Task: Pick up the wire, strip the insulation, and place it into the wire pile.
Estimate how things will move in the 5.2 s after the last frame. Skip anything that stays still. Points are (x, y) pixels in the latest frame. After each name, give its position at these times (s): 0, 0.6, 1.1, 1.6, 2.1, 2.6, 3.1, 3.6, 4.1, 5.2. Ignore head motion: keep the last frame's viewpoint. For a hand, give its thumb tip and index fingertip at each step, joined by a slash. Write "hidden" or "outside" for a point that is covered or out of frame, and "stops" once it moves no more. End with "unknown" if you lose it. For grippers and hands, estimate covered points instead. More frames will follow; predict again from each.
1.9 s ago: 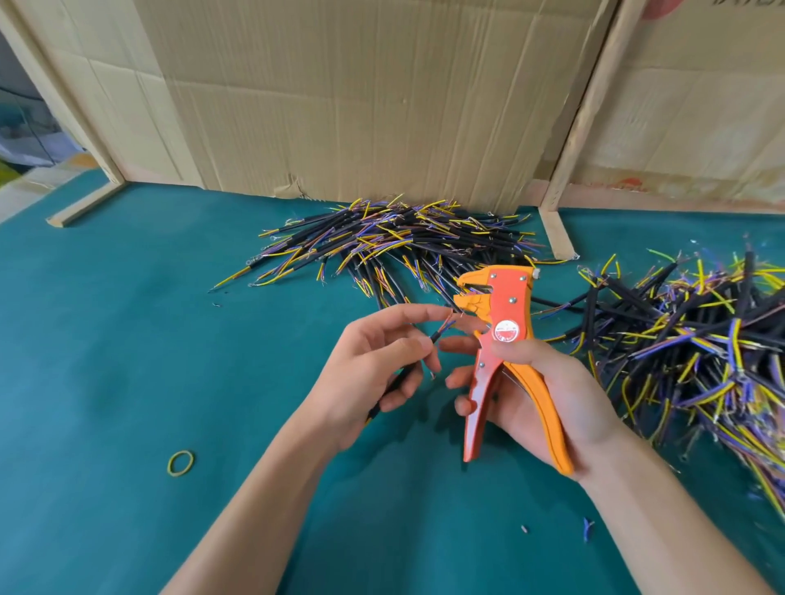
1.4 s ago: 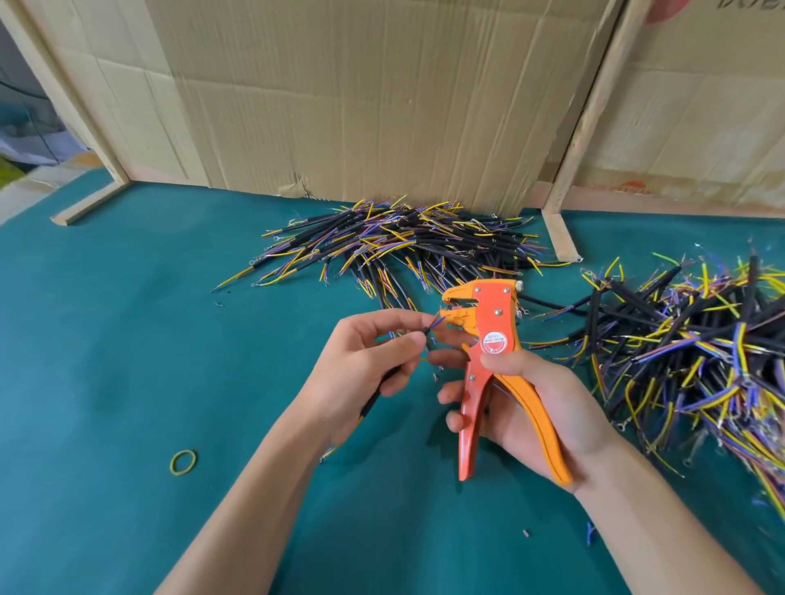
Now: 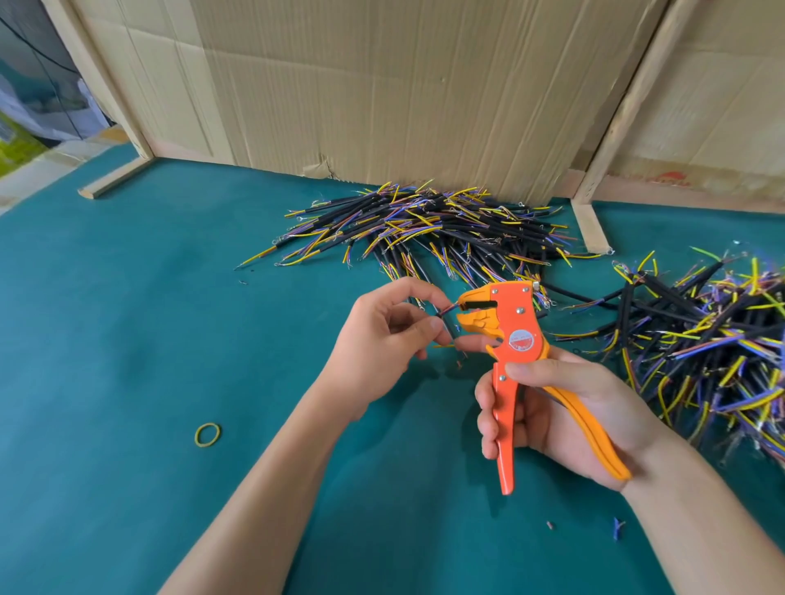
orange wire stripper: (522, 362) (523, 365) (526, 365) (529, 365) (536, 350) (516, 358) (522, 365) stops
black-sleeved wire: (439, 315) (442, 321) (445, 321) (443, 320) (426, 303) (434, 306) (440, 314) stops
left hand: (436, 322)/(445, 312) (436, 327)/(441, 319) (438, 328)/(443, 320) (436, 325)/(430, 310) (423, 315)/(424, 300) (439, 317)/(430, 309) (444, 325)/(437, 317) stops
right hand: (497, 374)/(453, 345) (488, 380)/(447, 355) (490, 369)/(449, 361) (485, 363)/(452, 359) (508, 376)/(476, 348) (482, 380)/(456, 353) (482, 383)/(462, 365) (487, 371)/(463, 366) (485, 372)/(462, 364) (485, 363)/(462, 366)

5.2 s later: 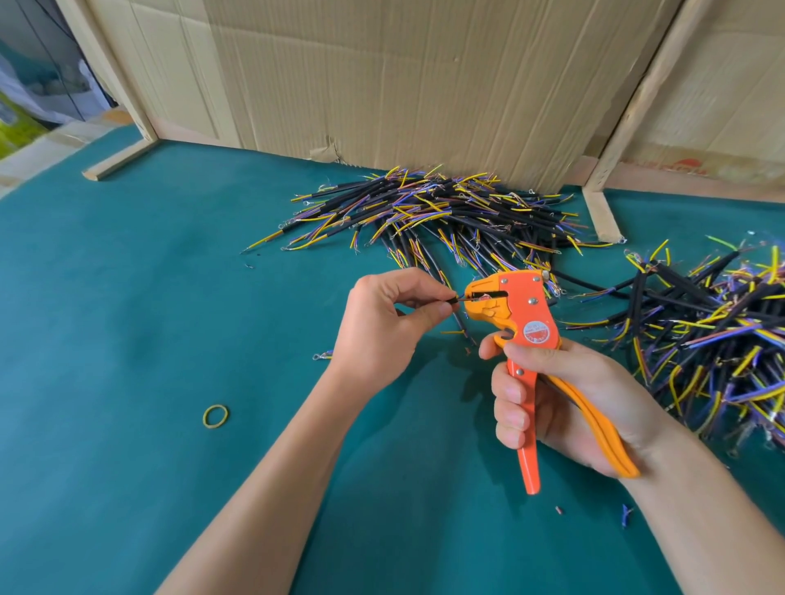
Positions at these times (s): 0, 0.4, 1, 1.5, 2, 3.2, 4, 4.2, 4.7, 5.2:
orange wire stripper: (537, 351) (540, 351) (539, 350) (548, 344) (555, 342) (539, 350) (616, 320) (621, 313) (553, 326) (572, 319)
black-sleeved wire: (450, 301) (451, 300) (452, 301) (457, 300) (430, 294) hidden hidden hidden hidden hidden
black-sleeved wire: hidden hidden hidden hidden hidden hidden (499, 325) (502, 335) (470, 384) (447, 399)
left hand: (445, 310)/(449, 305) (445, 310)/(450, 306) (447, 311)/(452, 306) (452, 311)/(458, 306) (423, 300)/(448, 293) (353, 246)/(348, 248) (486, 351)/(486, 343) (500, 361)/(492, 346) (483, 332)/(489, 300) (481, 353)/(485, 310)
right hand: (497, 348)/(473, 352) (498, 348)/(476, 353) (499, 351)/(478, 354) (494, 364)/(481, 353) (519, 351)/(493, 335) (533, 373)/(481, 335) (593, 342)/(552, 283) (611, 333)/(549, 280) (537, 342)/(480, 305) (570, 333)/(502, 296)

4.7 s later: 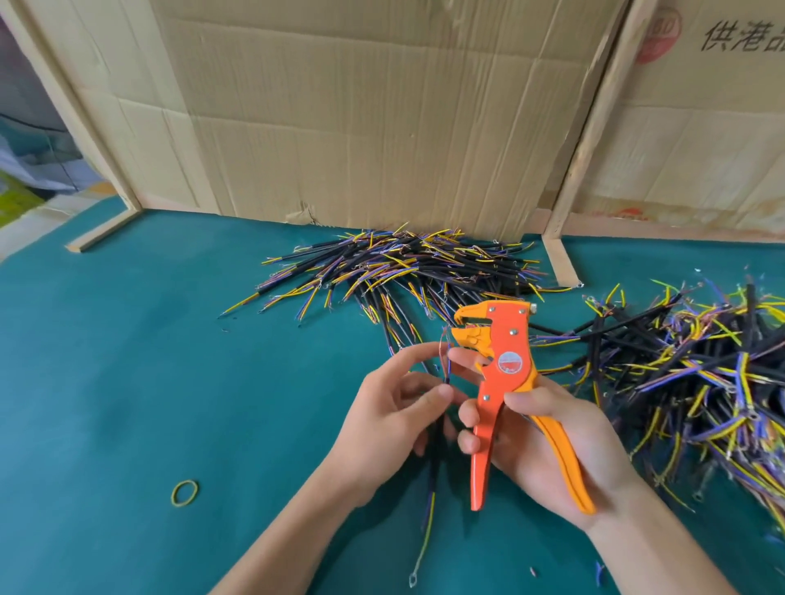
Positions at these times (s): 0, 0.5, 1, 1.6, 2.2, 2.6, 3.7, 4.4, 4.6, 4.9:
orange wire stripper: (509, 380) (524, 374) (525, 374) (513, 382) (509, 381) (497, 395) (504, 397) (476, 404) stops
black-sleeved wire: (438, 442) (419, 457) (404, 468) (393, 461) (386, 451) (356, 470) (346, 496) (351, 498) (349, 508) (347, 515)
left hand: (447, 388)/(452, 355) (450, 407)/(450, 364) (450, 407)/(441, 354) (435, 382)/(406, 373) (414, 364)/(421, 370) (394, 349)/(401, 361) (408, 357)/(414, 369) (396, 351)/(399, 360) (398, 358)/(405, 362) (396, 362)/(399, 366)
right hand: (492, 399)/(443, 361) (519, 390)/(462, 352) (518, 387)/(470, 348) (500, 400)/(458, 360) (494, 399)/(455, 357) (470, 410)/(440, 381) (460, 408)/(440, 409) (451, 419)/(424, 399) (444, 430)/(423, 399) (438, 447)/(421, 405)

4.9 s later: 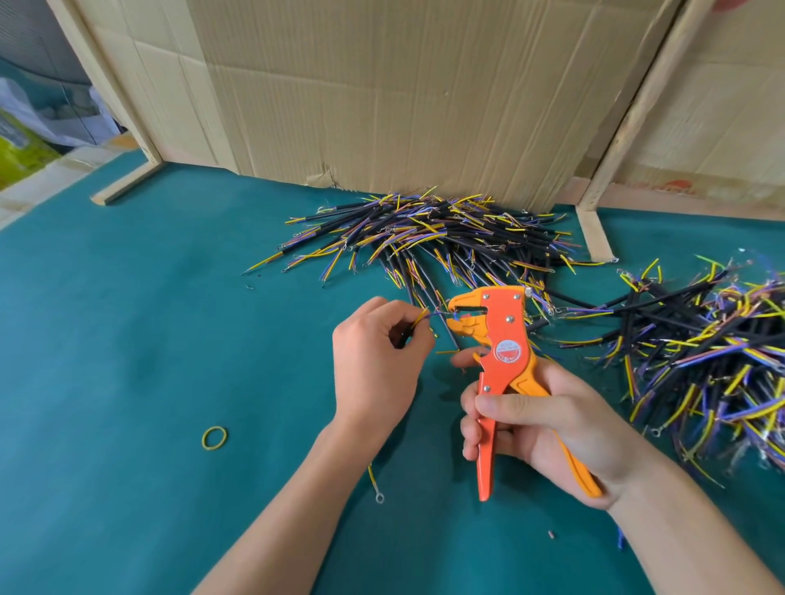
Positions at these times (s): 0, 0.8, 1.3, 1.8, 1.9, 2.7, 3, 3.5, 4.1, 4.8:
orange wire stripper: (507, 369) (500, 371) (514, 369) (533, 357) (544, 350) (545, 351) (534, 357) (551, 407) (542, 354) (546, 352)
black-sleeved wire: (370, 469) (409, 346) (412, 348) (406, 341) (401, 333) (401, 409) (409, 398) (750, 280) hidden hidden
left hand: (423, 325)/(427, 329) (420, 333)/(426, 332) (421, 329)/(435, 323) (427, 320)/(435, 320) (423, 320)/(429, 320) (433, 311)/(435, 329) (415, 322)/(428, 320) outside (391, 279)/(376, 281) (382, 280)/(380, 294)
right hand: (469, 407)/(450, 367) (466, 423)/(445, 367) (473, 395)/(448, 375) (496, 369)/(460, 357) (507, 368)/(471, 349) (517, 373)/(485, 340) (509, 377)/(490, 324) (524, 352)/(506, 372) (530, 338)/(508, 332) (544, 339)/(503, 337)

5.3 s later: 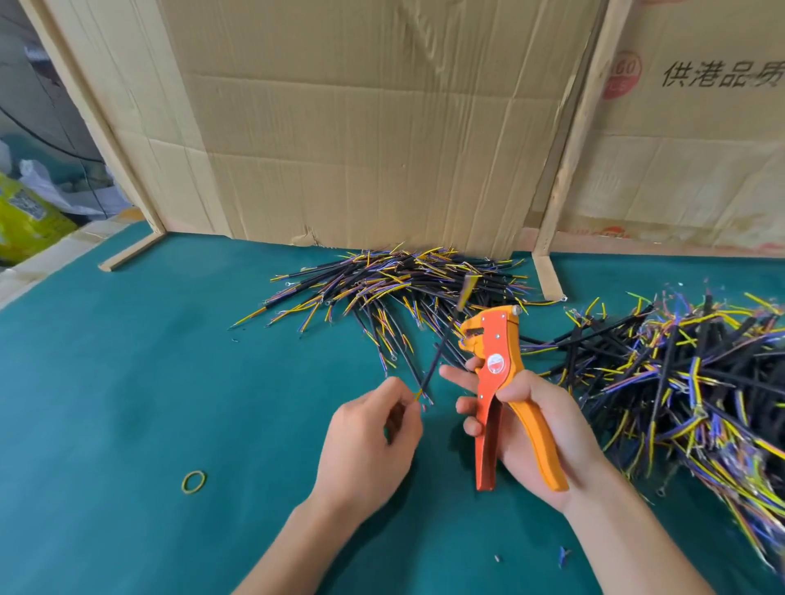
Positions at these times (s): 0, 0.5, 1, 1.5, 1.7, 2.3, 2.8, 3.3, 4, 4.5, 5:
orange wire stripper: (500, 383) (532, 365) (541, 360) (544, 360) (537, 361) (412, 415) (461, 391) (473, 383) (481, 385) (451, 408) (462, 403)
black-sleeved wire: (439, 352) (443, 352) (477, 366) (469, 358) (462, 354) (358, 379) (340, 410) (386, 440) (365, 422) (367, 380) (364, 378)
left hand: (415, 406)/(407, 419) (415, 400)/(402, 413) (423, 410)/(424, 413) (413, 383)/(411, 387) (392, 371)/(396, 376) (329, 336)/(338, 331) (356, 345)/(359, 350) (418, 397)/(425, 380) (391, 379)/(395, 362) (386, 366)/(391, 364) (380, 365)/(387, 364)
right hand: (493, 400)/(461, 370) (526, 374)/(490, 333) (532, 359)/(495, 325) (540, 355)/(499, 327) (534, 356)/(491, 329) (410, 427)/(364, 400) (446, 396)/(413, 378) (453, 388)/(422, 365) (463, 379)/(432, 360) (422, 423)/(399, 397) (427, 419)/(408, 393)

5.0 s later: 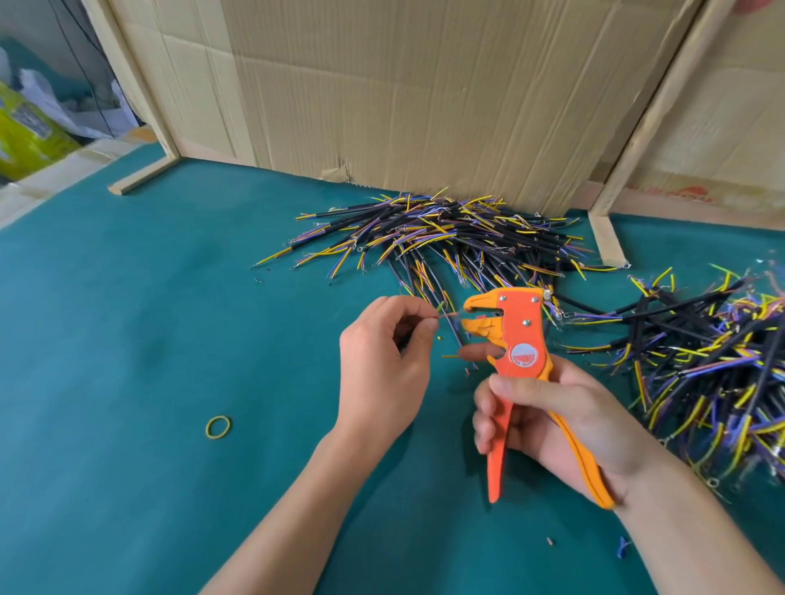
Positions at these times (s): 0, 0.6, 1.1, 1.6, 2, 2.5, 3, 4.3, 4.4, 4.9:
orange wire stripper: (524, 373) (538, 353) (528, 356) (514, 372) (517, 376) (520, 377) (531, 368) (557, 357) (558, 357) (524, 373)
black-sleeved wire: (407, 334) (403, 328) (410, 336) (404, 338) (412, 340) (411, 341) (437, 318) (448, 330) (445, 327) (430, 317)
left hand: (425, 321)/(435, 321) (416, 317)/(423, 318) (430, 329)/(437, 329) (417, 321)/(431, 316) (425, 331)/(443, 324) (427, 329)/(444, 324) (436, 327)/(439, 313) (457, 333)/(455, 339) (451, 329)/(452, 338) (437, 318)/(436, 328)
right hand: (485, 387)/(456, 355) (541, 400)/(484, 328) (521, 384)/(468, 332) (481, 388)/(448, 357) (480, 419)/(459, 390) (478, 411)/(482, 397) (464, 405)/(513, 404) (519, 382)/(477, 335) (522, 381)/(474, 336) (498, 407)/(454, 382)

